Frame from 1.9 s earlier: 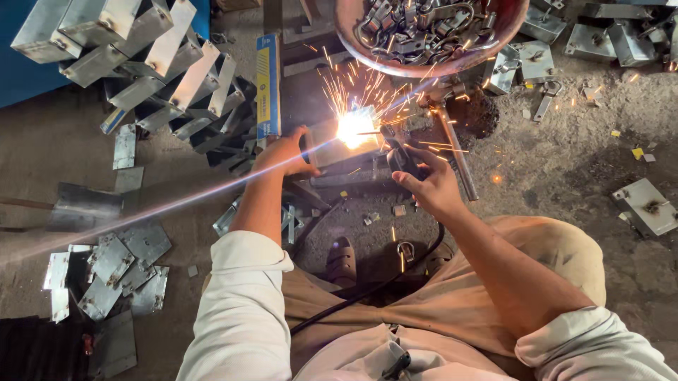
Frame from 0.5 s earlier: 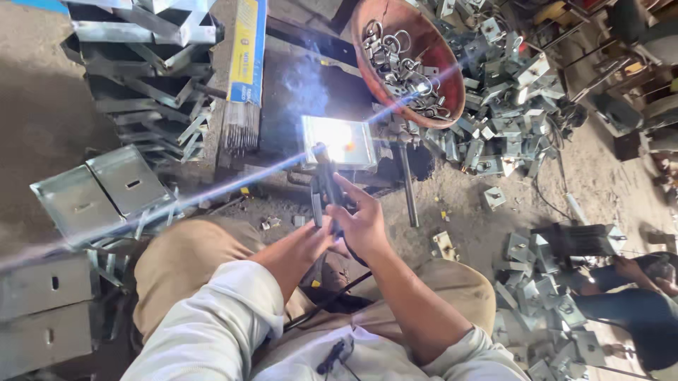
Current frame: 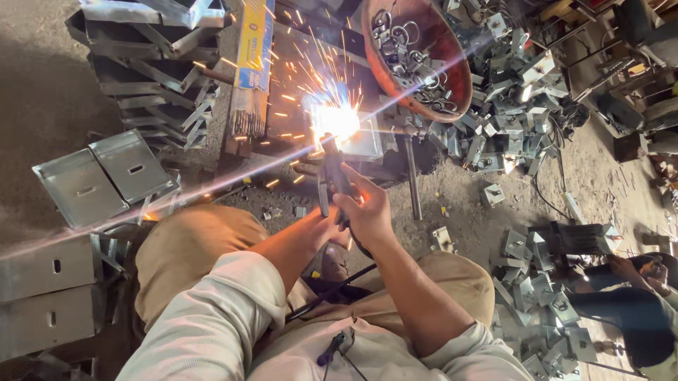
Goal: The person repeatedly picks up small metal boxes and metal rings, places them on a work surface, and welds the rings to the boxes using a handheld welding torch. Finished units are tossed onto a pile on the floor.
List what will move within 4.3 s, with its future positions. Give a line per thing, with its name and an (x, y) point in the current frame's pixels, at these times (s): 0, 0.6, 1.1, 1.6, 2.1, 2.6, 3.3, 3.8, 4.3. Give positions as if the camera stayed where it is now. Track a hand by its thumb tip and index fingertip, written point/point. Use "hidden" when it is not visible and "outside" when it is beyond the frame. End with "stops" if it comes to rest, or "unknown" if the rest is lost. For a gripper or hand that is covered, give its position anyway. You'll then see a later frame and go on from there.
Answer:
black welding torch (electrode holder): (333, 175) (335, 176) (336, 177) (351, 170) (514, 245) (469, 331) (461, 321) stops
small metal box: (346, 133) (346, 133) (346, 133) (346, 133) (346, 133) (347, 151) (649, 342) hidden hidden
left hand: (347, 254)/(350, 227) (346, 254)/(349, 227) (345, 251)/(349, 224) (348, 248)/(353, 222) (355, 196)/(353, 185) (324, 176)/(326, 121) (591, 328)/(614, 302) (382, 233)/(382, 209) (298, 206)/(300, 176)
right hand: (338, 200)/(345, 164) (340, 203)/(343, 170) (341, 201)/(345, 168) (358, 199)/(366, 162) (531, 256)/(511, 244) (464, 331)/(457, 333) (459, 327)/(451, 343) (497, 316)/(485, 324) (479, 267)/(471, 265)

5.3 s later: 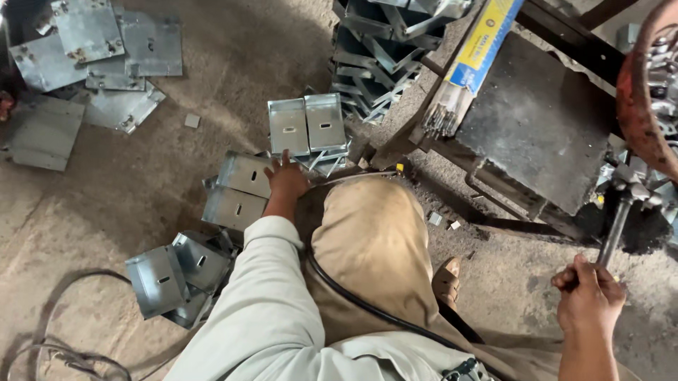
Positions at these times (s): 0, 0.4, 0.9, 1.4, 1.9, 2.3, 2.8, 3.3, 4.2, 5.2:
small metal box: (288, 127) (291, 127) (362, 124) (503, 189) (490, 169) (521, 192) (539, 193) stops
metal ring with tab: hidden hidden hidden hidden hidden hidden hidden outside (546, 168) (558, 170)
metal-handled hammer: (615, 228) (615, 228) (615, 228) (615, 228) (615, 228) (615, 228) (615, 228) (615, 228) (615, 228) (669, 257)
left hand: (306, 181)/(295, 164) (291, 161)/(286, 148) (351, 120)/(353, 114) (516, 205)/(542, 183) (491, 187)/(518, 166) (559, 184)/(576, 167) outside outside (567, 150)/(557, 152) (579, 154)/(572, 152)
right hand: (580, 260)/(578, 265) (573, 251)/(568, 260) (591, 249)/(587, 256) (552, 248)/(556, 237) (530, 239)/(536, 225) (540, 235)/(542, 228) (542, 240)/(558, 227) (608, 243)/(619, 236) (579, 249)/(622, 241) outside

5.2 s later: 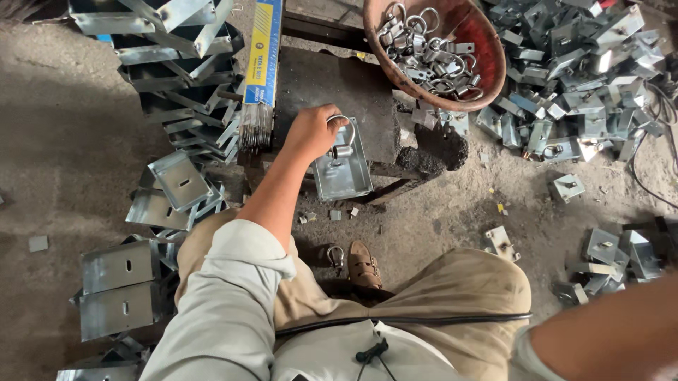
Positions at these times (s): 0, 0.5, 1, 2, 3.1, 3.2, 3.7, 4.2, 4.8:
black welding torch (electrode holder): (518, 297) (518, 297) (518, 297) (518, 297) hidden hidden (492, 173) (398, 166) (392, 168)
small metal box: (341, 164) (341, 164) (341, 164) (342, 129) (336, 131) stops
metal ring with tab: (340, 137) (343, 138) (335, 139) (344, 102) hidden hidden hidden hidden hidden
metal-handled hammer: (439, 165) (448, 163) (381, 191) (437, 168) (456, 174) stops
left hand: (343, 119)/(341, 120) (347, 120)/(348, 118) (337, 124)/(335, 119) (340, 152)/(341, 150) (333, 117)/(332, 110) (333, 117)/(332, 111) (331, 116)/(330, 110) stops
right hand: (607, 206)/(603, 200) (442, 213)/(450, 194) (385, 223)/(392, 208) (436, 200)/(437, 181) (499, 288)/(485, 283) (510, 276)/(502, 270) (510, 180)/(493, 170) (380, 184)/(396, 165) (376, 186)/(390, 164)

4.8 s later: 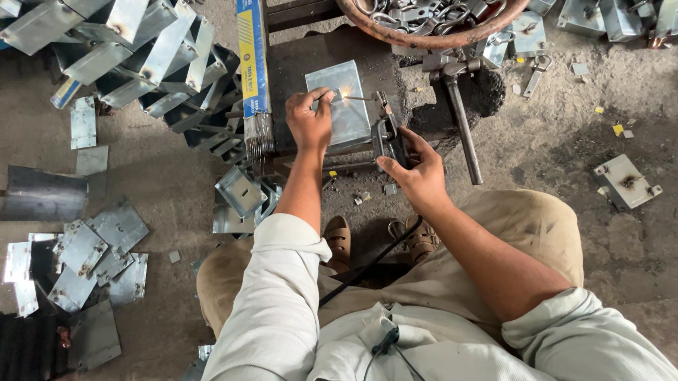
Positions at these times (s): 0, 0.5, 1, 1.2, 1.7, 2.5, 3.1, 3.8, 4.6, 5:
black welding torch (electrode holder): (389, 135) (385, 133) (388, 136) (392, 132) (427, 131) (457, 144) (426, 135) (405, 142) stops
small metal box: (339, 104) (344, 104) (342, 105) (343, 104) (342, 110) (296, 102) (317, 104) (340, 121) (340, 116) (341, 114)
left hand: (330, 94)/(325, 90) (325, 93)/(323, 89) (326, 93)/(322, 88) (329, 92)/(322, 89) (315, 98)/(298, 89) (267, 150)/(318, 130) (297, 138)/(284, 112) (309, 166)/(296, 102) (309, 158)/(297, 97) (310, 157)/(296, 97)
right hand: (380, 159)/(398, 127) (380, 163)/(398, 132) (377, 161)/(393, 129) (383, 153)/(401, 121) (431, 124)/(434, 110) (474, 121)/(457, 123) (421, 149)/(431, 114) (392, 160)/(410, 130) (387, 163)/(403, 132) (386, 164)/(402, 131)

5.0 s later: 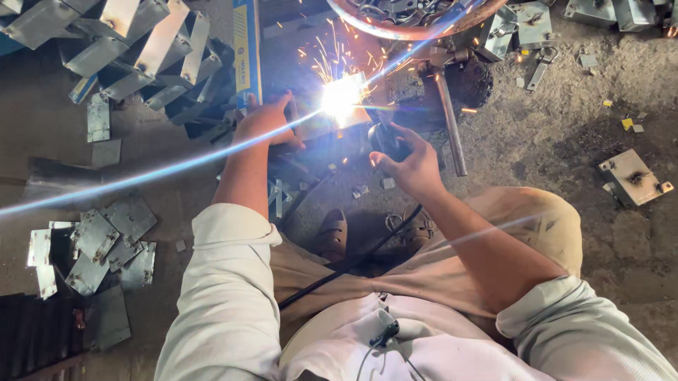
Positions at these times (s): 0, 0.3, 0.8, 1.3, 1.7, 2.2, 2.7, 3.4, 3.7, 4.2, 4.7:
black welding torch (electrode holder): (386, 138) (381, 136) (420, 143) (299, 194) (280, 182) (277, 178) (268, 179) (268, 177) (253, 183) (472, 159) (652, 278)
left hand: (300, 151)/(287, 91) (300, 152)/(285, 90) (352, 223)/(344, 192) (431, 240)/(440, 198) (436, 233)/(444, 196) (438, 226)/(446, 196) (440, 216)/(445, 191) (430, 235)/(446, 194) (432, 230)/(446, 196) (346, 148)/(310, 88) (322, 140)/(302, 78)
right hand: (373, 158)/(391, 124) (369, 159)/(389, 125) (437, 147)/(432, 125) (340, 216)/(339, 186) (328, 191)/(327, 161) (333, 190)/(332, 163) (331, 187)/(332, 159) (330, 183)/(334, 158) (323, 191)/(314, 165) (593, 138)/(561, 123) (674, 278)/(636, 260)

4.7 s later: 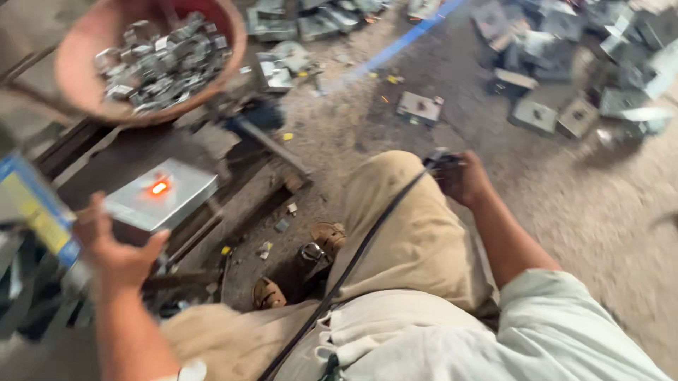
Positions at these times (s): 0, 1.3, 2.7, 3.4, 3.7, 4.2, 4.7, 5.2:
small metal box: (127, 355) (127, 355) (127, 355) (125, 303) (183, 240) (171, 234) (160, 241) (160, 241)
left hand: (168, 235)/(102, 195) (201, 262)/(183, 247) outside/(175, 377) (95, 364)/(85, 362) (201, 296)/(205, 278) (193, 209)/(182, 206) (224, 69)/(215, 105) (250, 85)/(225, 103)
right hand: (457, 154)/(436, 158) (442, 125)/(442, 137) (281, 197)/(288, 201) (262, 198)/(269, 204) (251, 212)/(255, 215) (233, 222)/(234, 220) (240, 204)/(238, 201) (247, 207)/(244, 202)

